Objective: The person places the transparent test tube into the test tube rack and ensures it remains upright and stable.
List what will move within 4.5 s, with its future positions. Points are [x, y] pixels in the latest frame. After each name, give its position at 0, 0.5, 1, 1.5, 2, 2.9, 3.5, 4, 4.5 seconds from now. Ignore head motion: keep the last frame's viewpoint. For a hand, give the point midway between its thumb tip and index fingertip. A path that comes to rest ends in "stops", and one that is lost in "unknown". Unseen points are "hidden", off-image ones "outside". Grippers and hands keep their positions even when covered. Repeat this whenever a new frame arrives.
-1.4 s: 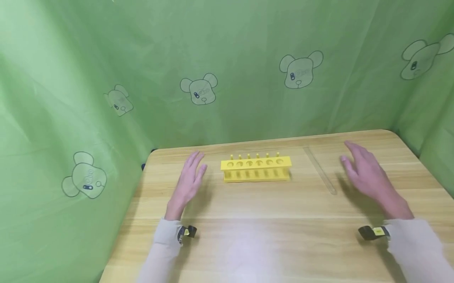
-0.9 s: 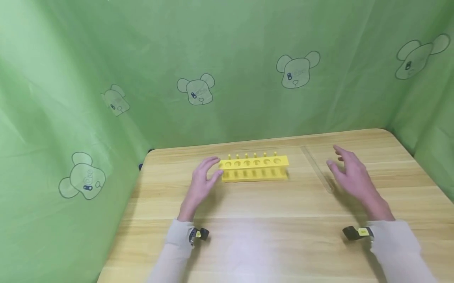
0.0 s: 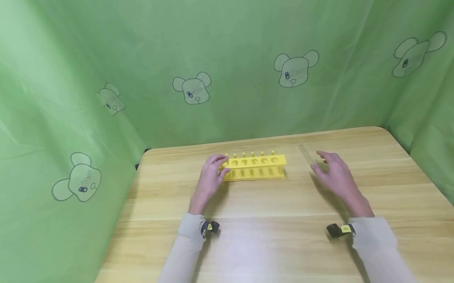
transparent test tube: [313, 167] [313, 167] [313, 167] [313, 167] [314, 166] [316, 165] [315, 158] [318, 150] [322, 144]
right hand: [324, 158] [321, 159] [321, 161] [322, 161] [322, 160] [325, 159] [324, 155] [328, 149] [332, 144]

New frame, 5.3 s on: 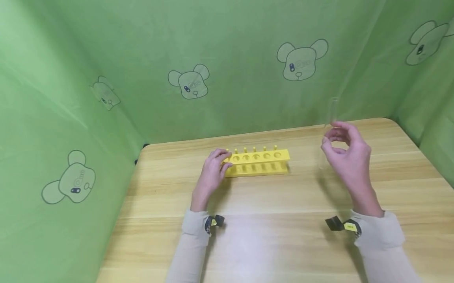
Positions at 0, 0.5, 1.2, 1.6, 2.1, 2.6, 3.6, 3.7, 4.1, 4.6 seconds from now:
transparent test tube: [327, 132] [321, 123] [309, 123] [300, 125] [293, 129] [287, 130] [273, 132] [271, 133] [267, 134] [263, 136]
right hand: [338, 133] [330, 125] [316, 124] [308, 127] [302, 128] [295, 128] [282, 131] [280, 131] [276, 133] [273, 134]

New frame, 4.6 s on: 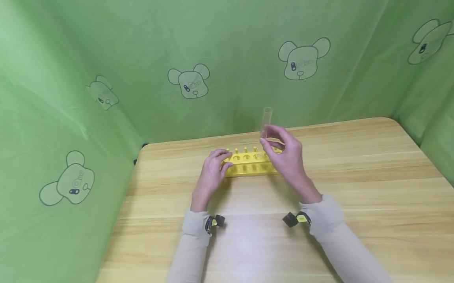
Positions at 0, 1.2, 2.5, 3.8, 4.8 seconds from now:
transparent test tube: [264, 136] [258, 144] [258, 148] stops
right hand: [274, 134] [270, 141] [269, 146] stops

